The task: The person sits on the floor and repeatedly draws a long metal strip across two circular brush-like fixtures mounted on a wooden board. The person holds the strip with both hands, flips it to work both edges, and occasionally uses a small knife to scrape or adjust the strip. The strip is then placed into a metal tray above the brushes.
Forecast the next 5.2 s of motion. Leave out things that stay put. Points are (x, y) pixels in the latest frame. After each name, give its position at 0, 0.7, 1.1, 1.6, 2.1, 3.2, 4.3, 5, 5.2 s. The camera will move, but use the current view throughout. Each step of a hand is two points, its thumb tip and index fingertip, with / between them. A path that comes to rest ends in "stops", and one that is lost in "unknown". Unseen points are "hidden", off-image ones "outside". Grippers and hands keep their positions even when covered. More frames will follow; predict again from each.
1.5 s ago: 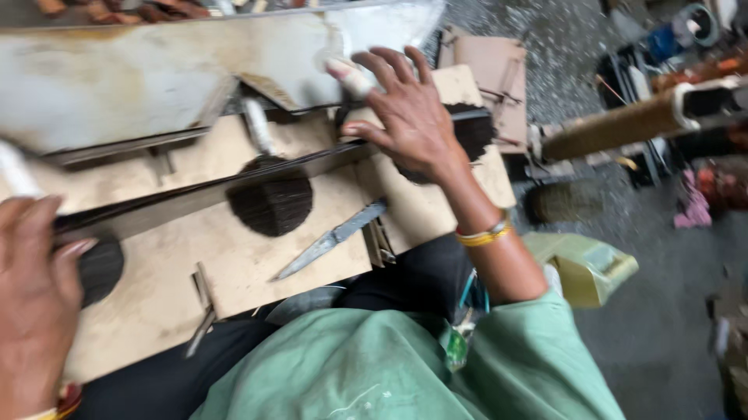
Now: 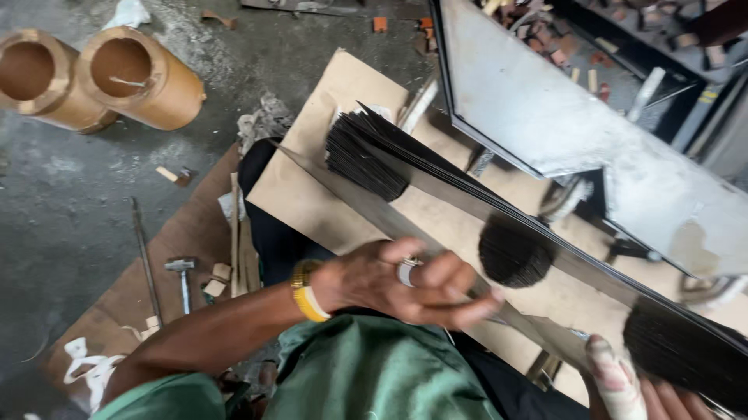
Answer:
long thin metal strip: (514, 318) (506, 232) (510, 200) (508, 201) (514, 207) (546, 258) (490, 264) (481, 267) (469, 272)
left hand: (450, 270)/(478, 270) (311, 106)/(315, 104) (328, 88)/(315, 77) (332, 83)/(315, 71) (319, 85)/(312, 78) (409, 196)/(424, 191) (466, 248)/(485, 250) (456, 251)/(476, 254) (454, 263)/(471, 263)
right hand: (561, 316)/(610, 268) (573, 298)/(593, 258) (556, 254)/(597, 211) (549, 251)/(591, 211) (552, 240)/(599, 197) outside outside (612, 409)/outside (585, 377)/(714, 378)

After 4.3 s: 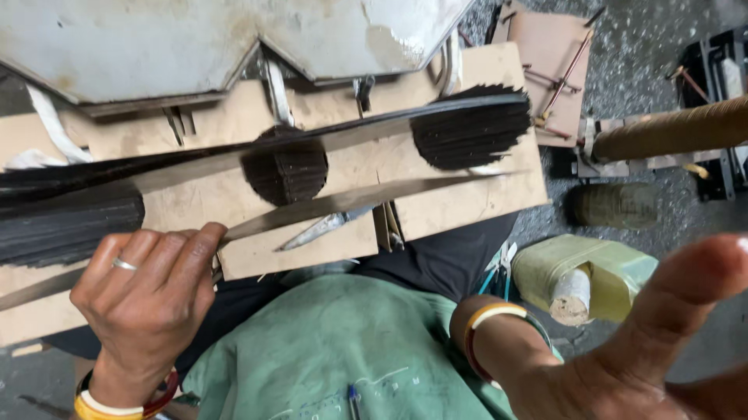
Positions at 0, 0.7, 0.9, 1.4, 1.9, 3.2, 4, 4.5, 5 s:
long thin metal strip: (243, 229) (256, 230) (254, 243) (279, 262) (204, 202) (195, 179) (156, 171) (151, 160) (256, 165)
left hand: (200, 235)/(216, 223) (217, 237)/(235, 225) (231, 247)/(246, 234) (211, 282)/(200, 254) outside outside outside outside outside
right hand: (461, 272)/(504, 279) (408, 283)/(487, 234) (377, 269)/(442, 194) (371, 242)/(323, 225) (368, 195)/(356, 167) (350, 163)/(340, 138) (328, 147)/(296, 113) (307, 148)/(279, 107) (345, 180)/(321, 141)

